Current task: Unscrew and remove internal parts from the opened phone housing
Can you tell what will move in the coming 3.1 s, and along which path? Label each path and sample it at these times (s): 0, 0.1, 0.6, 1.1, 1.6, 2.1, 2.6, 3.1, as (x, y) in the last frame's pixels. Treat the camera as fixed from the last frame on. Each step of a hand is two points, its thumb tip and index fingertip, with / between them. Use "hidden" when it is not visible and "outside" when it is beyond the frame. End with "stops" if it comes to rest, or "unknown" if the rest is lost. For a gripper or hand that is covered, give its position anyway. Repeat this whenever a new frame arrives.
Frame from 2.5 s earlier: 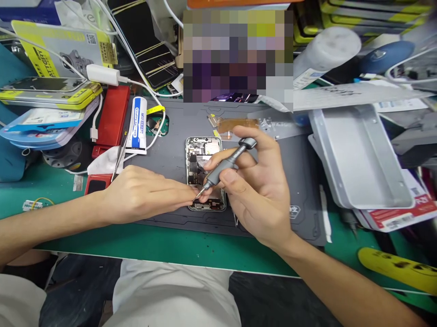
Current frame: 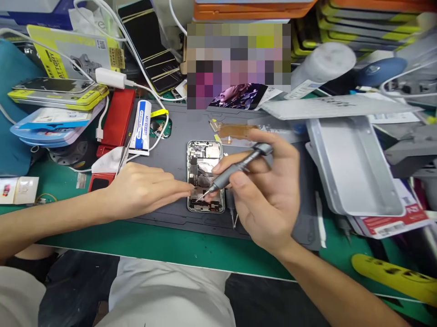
gray precision screwdriver: (236, 169) (249, 172) (205, 196) (196, 194) (216, 195) (212, 220) (333, 135) (279, 149)
left hand: (187, 195)/(189, 189) (185, 187)/(183, 184) (182, 182)/(179, 182) stops
right hand: (233, 176)/(250, 135) (236, 183)/(267, 142) (206, 202)/(206, 181) (219, 210)/(203, 186) (218, 198)/(200, 185) (207, 198)/(192, 196) (328, 121)/(362, 67) (279, 162)/(266, 144)

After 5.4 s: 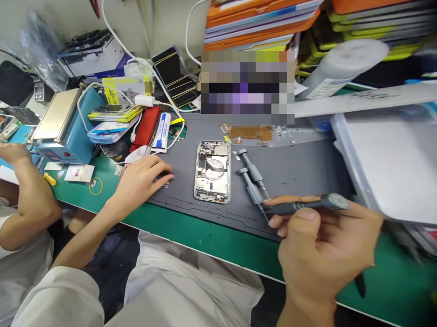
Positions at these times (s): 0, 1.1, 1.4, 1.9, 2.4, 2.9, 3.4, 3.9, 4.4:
gray precision screwdriver: (304, 206) (300, 204) (294, 202) (295, 198) (291, 196) (291, 194) (286, 194) (265, 133) (212, 149)
small black phone component: (167, 182) (167, 182) (175, 182) (216, 193) (214, 190) hidden hidden hidden hidden
left hand: (170, 174)/(169, 172) (167, 166)/(175, 161) (179, 188)/(176, 176) (222, 199)/(219, 191) (220, 193)/(216, 191) (222, 210)/(223, 194) (208, 198)/(217, 193) (207, 198)/(210, 194) (204, 210)/(212, 199)
right hand: (292, 202)/(300, 208) (292, 203)/(307, 203) (292, 204)/(304, 197) (286, 203)/(285, 192) (284, 202)/(284, 190) (284, 199)/(282, 188) (281, 200)/(284, 190) (276, 132)/(310, 92) (217, 159)/(224, 149)

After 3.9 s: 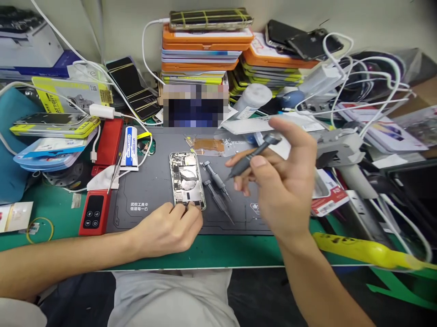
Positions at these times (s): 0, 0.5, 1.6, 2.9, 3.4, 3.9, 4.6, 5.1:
gray precision screwdriver: (249, 160) (202, 173) (214, 180) (207, 179) (215, 175) (233, 192) (215, 190) (212, 190)
left hand: (193, 217)/(194, 211) (193, 231)/(197, 217) (198, 215)/(189, 209) (197, 212)/(188, 211) (202, 220)/(195, 207) (185, 218)/(194, 213) (182, 214)/(193, 213) (182, 215)/(195, 211)
right hand: (251, 157)/(268, 126) (202, 180)/(209, 171) (211, 170)/(211, 143) (205, 169)/(204, 147) (217, 163)/(214, 141) (222, 193)/(226, 178) (219, 199)/(212, 178) (234, 208)/(214, 179)

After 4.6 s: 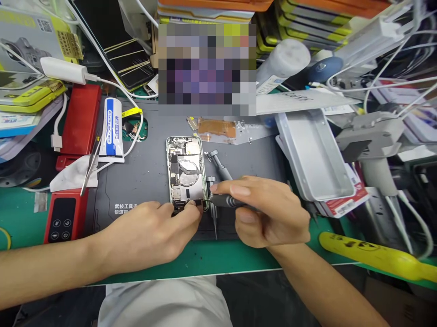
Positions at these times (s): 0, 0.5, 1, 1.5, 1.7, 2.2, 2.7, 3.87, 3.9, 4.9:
gray precision screwdriver: (231, 202) (229, 204) (228, 205) (231, 207) (203, 198) (176, 193) (244, 175) (226, 183) stops
left hand: (178, 221)/(191, 216) (178, 222)/(194, 214) (179, 236)/(199, 216) (184, 239)/(194, 217) (184, 241)/(193, 218) (184, 240)/(193, 220) (198, 227)/(181, 213) (191, 222)/(187, 212) (191, 221)/(187, 212) (186, 219)/(186, 214)
right hand: (233, 210)/(235, 188) (261, 231)/(237, 189) (254, 226)/(242, 195) (214, 201)/(222, 191) (204, 201)/(202, 210) (189, 203)/(168, 207) (246, 176)/(258, 130) (221, 184)/(228, 146) (220, 184)/(228, 145) (218, 189)/(231, 150)

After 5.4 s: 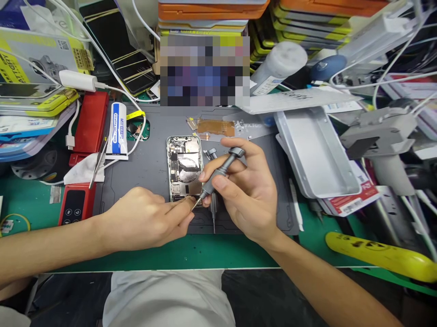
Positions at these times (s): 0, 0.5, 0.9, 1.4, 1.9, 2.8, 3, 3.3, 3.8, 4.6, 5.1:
gray precision screwdriver: (218, 175) (218, 176) (224, 192) (210, 192) (231, 182) (230, 186) (230, 184) (230, 185) (231, 184) (210, 195) (203, 196)
left hand: (187, 213)/(188, 206) (187, 212)/(186, 205) (189, 233)/(188, 216) (189, 234)/(186, 219) (194, 227)/(188, 213) (191, 214)/(184, 214) (191, 215)/(185, 213) (192, 216)/(186, 212) (194, 217)/(188, 212) (194, 235)/(185, 217) (194, 233)/(182, 219)
right hand: (213, 178)/(223, 145) (212, 179)/(221, 144) (209, 195)/(229, 167) (197, 197)/(199, 174) (229, 188)/(256, 157) (233, 190)/(248, 156) (234, 188)/(246, 154) (234, 187)/(243, 155) (234, 187)/(241, 155) (201, 199)/(204, 172) (200, 208)/(203, 180)

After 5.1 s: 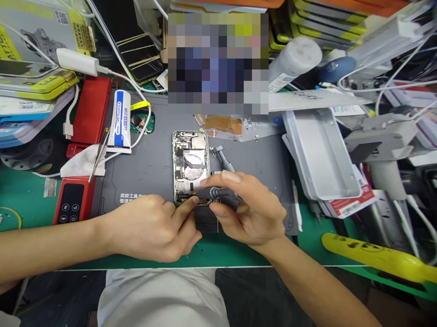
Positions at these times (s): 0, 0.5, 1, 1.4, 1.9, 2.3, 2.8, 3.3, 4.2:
gray precision screwdriver: (217, 193) (218, 193) (219, 192) (220, 192) (218, 202) (223, 193) (204, 200) (210, 195) (217, 198)
right hand: (209, 206)/(224, 177) (204, 181)/(174, 170) (200, 181)/(180, 168) (228, 193)/(233, 178) (223, 194)/(244, 187) (224, 189)/(211, 177) (198, 199)/(205, 185) (208, 196)/(207, 181) (206, 200)/(209, 174)

